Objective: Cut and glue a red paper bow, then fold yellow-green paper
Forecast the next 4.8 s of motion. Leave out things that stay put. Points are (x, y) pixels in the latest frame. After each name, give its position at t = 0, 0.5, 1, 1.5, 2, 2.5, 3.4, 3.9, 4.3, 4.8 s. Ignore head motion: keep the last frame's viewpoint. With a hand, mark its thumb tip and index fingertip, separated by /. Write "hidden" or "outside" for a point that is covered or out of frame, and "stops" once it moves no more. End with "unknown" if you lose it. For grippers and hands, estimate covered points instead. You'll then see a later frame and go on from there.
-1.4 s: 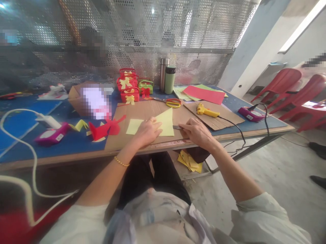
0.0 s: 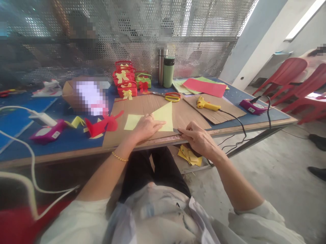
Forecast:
thin metal knife: (178, 131) (178, 131) (178, 132) (177, 133) (177, 133) (176, 133) (175, 134) (175, 134) (174, 135) (172, 135)
left hand: (161, 125)/(165, 123) (161, 125)/(164, 123) (163, 127)/(165, 123) (163, 128)/(165, 123) (163, 127)/(165, 123) (162, 126)/(165, 123) (156, 123)/(164, 123) (155, 123)/(164, 123) (155, 124)/(165, 123) (155, 125)/(158, 125)
right hand: (183, 134)/(176, 133) (182, 134)/(175, 134) (181, 134)/(175, 136) (182, 135)/(174, 135) (182, 135)/(174, 136) (181, 135)/(173, 136) (177, 135)/(174, 135) (177, 135)/(173, 135) (176, 135)/(172, 136) (174, 135)/(171, 137)

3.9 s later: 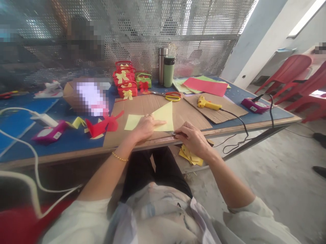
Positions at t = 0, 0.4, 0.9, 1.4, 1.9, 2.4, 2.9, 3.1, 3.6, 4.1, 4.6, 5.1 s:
thin metal knife: (175, 134) (175, 134) (172, 135) (172, 135) (172, 134) (173, 135) (172, 134) (172, 134) (172, 135) (171, 135) (168, 135) (166, 135)
left hand: (155, 123)/(165, 123) (155, 124)/(166, 122) (156, 125)/(158, 125) (150, 133)/(153, 133) (149, 136)/(153, 131) (149, 136)/(153, 131) (151, 128)/(157, 126) (145, 125)/(158, 124) stops
right hand: (177, 134)/(174, 135) (177, 135)/(173, 136) (175, 135)/(172, 137) (176, 135)/(172, 137) (175, 135)/(173, 137) (176, 136)/(173, 138) (176, 134)/(172, 136) (176, 134)/(172, 136) (176, 134)/(172, 137) (174, 135)/(171, 138) (171, 135)/(168, 138) (170, 135)/(167, 137)

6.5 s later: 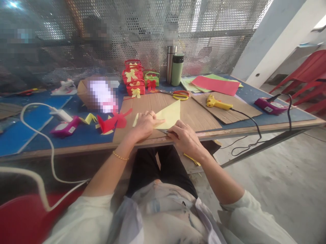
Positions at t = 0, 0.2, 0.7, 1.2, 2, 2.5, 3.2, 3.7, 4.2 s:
yellow-green paper sheet: (168, 116) (168, 116) (168, 115) (165, 117) (174, 118) stops
thin metal knife: (167, 133) (166, 133) (164, 133) (164, 133) (174, 134) (174, 133) (173, 134) (172, 134) (169, 135)
left hand: (152, 123)/(163, 123) (152, 123)/(164, 123) (154, 123)/(163, 124) (150, 119)/(157, 117) (163, 130)/(160, 125) (160, 124)/(167, 122) stops
right hand: (170, 133)/(168, 135) (170, 134)/(168, 136) (168, 133)/(166, 135) (167, 133)/(166, 136) (177, 133)/(174, 135) (178, 134)/(174, 135) (178, 134)/(173, 135) (176, 135)/(173, 137) (175, 135)/(171, 137)

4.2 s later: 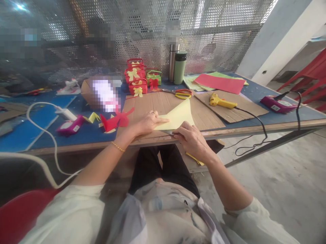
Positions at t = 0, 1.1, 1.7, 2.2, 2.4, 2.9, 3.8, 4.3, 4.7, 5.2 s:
thin metal knife: (171, 134) (168, 134) (166, 134) (165, 134) (166, 134) (164, 134) (161, 134) (159, 134) (160, 134) (158, 138)
left hand: (162, 122)/(169, 122) (154, 126)/(164, 123) (154, 126)/(165, 123) (154, 126)/(165, 124) (154, 126)/(165, 123) (150, 127)/(165, 123) (151, 127)/(165, 123) (151, 126)/(165, 122) (150, 127)/(165, 123) (152, 125)/(164, 122)
right hand: (177, 134)/(173, 136) (172, 135)/(169, 136) (171, 134)/(168, 136) (169, 133)/(167, 136) (170, 134)/(167, 136) (169, 134)/(166, 136) (164, 134)/(163, 135) (163, 133)/(161, 136) (164, 134)/(162, 136) (167, 139)/(163, 140)

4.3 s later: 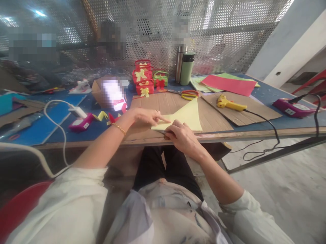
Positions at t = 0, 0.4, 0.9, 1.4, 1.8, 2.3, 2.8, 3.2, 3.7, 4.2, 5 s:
yellow-green paper sheet: (184, 116) (185, 116) (182, 117) (182, 118) (182, 119) (181, 116) (176, 113) (174, 106) (170, 100) (162, 96) (166, 106)
narrow yellow-green paper strip: hidden hidden hidden hidden hidden hidden hidden (145, 97) (131, 112) (126, 114) (126, 114)
thin metal knife: (165, 134) (165, 134) (164, 137) (199, 92) (178, 96) stops
left hand: (156, 126)/(170, 123) (155, 127)/(171, 123) (158, 125)/(170, 122) (165, 127)/(166, 124) (168, 129)/(167, 125) (166, 125)/(166, 115) (155, 116)/(153, 124) (132, 108)/(131, 113) (124, 106)/(123, 102) (153, 94)/(149, 89) (152, 107)/(146, 99)
right hand: (168, 133)/(166, 135) (169, 134)/(167, 136) (172, 139)/(168, 139) (202, 97)/(199, 98) (182, 96)/(180, 95) (187, 95)/(183, 98) (187, 101)/(189, 103) (188, 98)/(189, 100) (185, 95)/(189, 97) (179, 96)/(179, 99) (180, 100)/(176, 98)

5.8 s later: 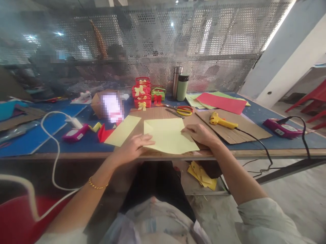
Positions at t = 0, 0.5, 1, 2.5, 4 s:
yellow-green paper sheet: (168, 136) (170, 131) (167, 129) (166, 129) (164, 129)
left hand: (148, 147)/(156, 144) (150, 131)/(143, 141) (146, 127)/(144, 133) (146, 126)/(145, 116) (143, 128)/(145, 129)
right hand: (185, 131)/(182, 134) (189, 134)/(182, 130) (182, 128)/(182, 130) (182, 127)/(185, 123) (181, 128)/(181, 127)

